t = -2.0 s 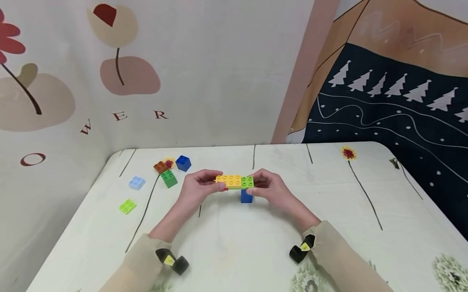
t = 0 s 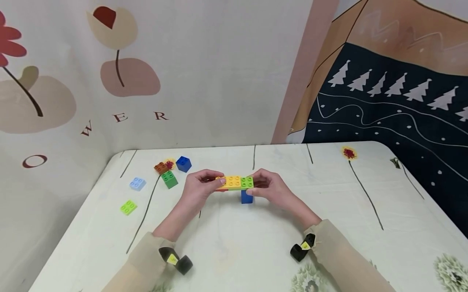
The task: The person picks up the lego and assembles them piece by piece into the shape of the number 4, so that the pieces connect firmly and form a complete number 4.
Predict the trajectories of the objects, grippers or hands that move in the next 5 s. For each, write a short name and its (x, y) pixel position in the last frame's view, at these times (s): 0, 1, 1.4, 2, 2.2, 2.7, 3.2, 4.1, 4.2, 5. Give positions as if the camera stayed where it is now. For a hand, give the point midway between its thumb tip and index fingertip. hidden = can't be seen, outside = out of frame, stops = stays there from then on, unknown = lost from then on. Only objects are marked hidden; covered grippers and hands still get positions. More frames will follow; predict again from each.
lime green square lego plate: (129, 208) (129, 208) (129, 208) (129, 208) (129, 208) (129, 208) (127, 208) (146, 206) (154, 206) (190, 191)
left hand: (217, 178) (211, 175) (188, 178) (140, 184) (129, 187) (124, 199) (121, 208) (140, 209) (147, 208) (183, 191)

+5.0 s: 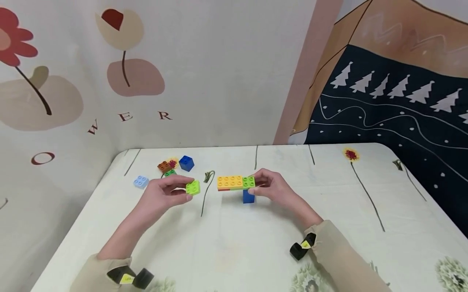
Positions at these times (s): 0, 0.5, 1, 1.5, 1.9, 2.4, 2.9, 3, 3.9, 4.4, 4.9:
lime green square lego plate: (193, 188) (224, 172) (242, 174) (249, 179) stops
left hand: (186, 190) (217, 173) (237, 175) (242, 181) (243, 181) (243, 181) (243, 181) (243, 182) (242, 183) (224, 176) (181, 166)

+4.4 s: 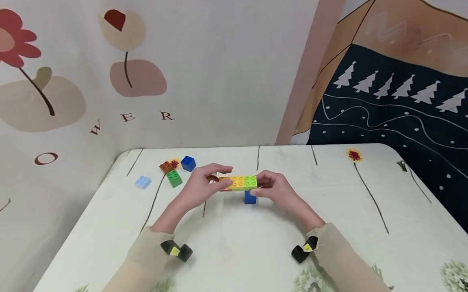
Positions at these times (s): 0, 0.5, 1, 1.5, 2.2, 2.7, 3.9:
green lego brick: (174, 178) (174, 178) (174, 178) (176, 179) (177, 178) (179, 179) (214, 176)
left hand: (226, 176) (182, 166) (163, 171) (166, 174) (169, 176) (172, 177) (207, 175)

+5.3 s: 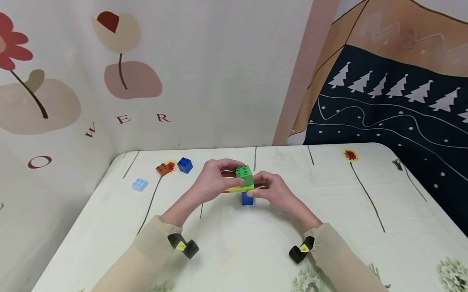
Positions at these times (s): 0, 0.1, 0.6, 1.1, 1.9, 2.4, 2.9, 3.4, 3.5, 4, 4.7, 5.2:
left hand: (238, 174) (238, 174) (239, 176) (240, 177) (242, 175) (243, 176) (242, 173) (181, 157) (171, 159) (173, 163) (178, 162) (177, 164)

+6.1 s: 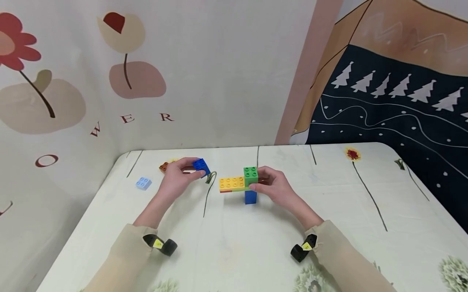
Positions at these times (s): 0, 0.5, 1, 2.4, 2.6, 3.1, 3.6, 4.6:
dark blue lego brick: (201, 167) (213, 173) (222, 176) stops
left hand: (194, 166) (206, 172) (215, 175) (219, 176) (220, 176) (221, 177) (220, 177) (184, 170)

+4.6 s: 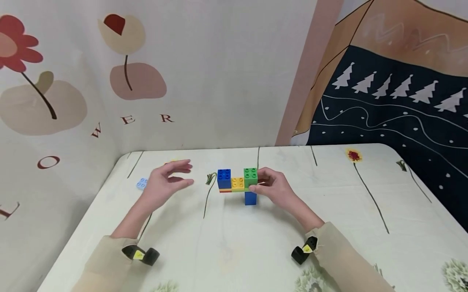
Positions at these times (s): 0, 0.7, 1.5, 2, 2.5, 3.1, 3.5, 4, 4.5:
light blue square lego plate: (142, 184) (142, 184) (145, 183) (143, 181) (162, 175) (186, 175) (204, 173) (230, 169) (245, 169)
left hand: (184, 171) (130, 175) (138, 183) (137, 180) (156, 174) (180, 176) (199, 173) (226, 168) (241, 170)

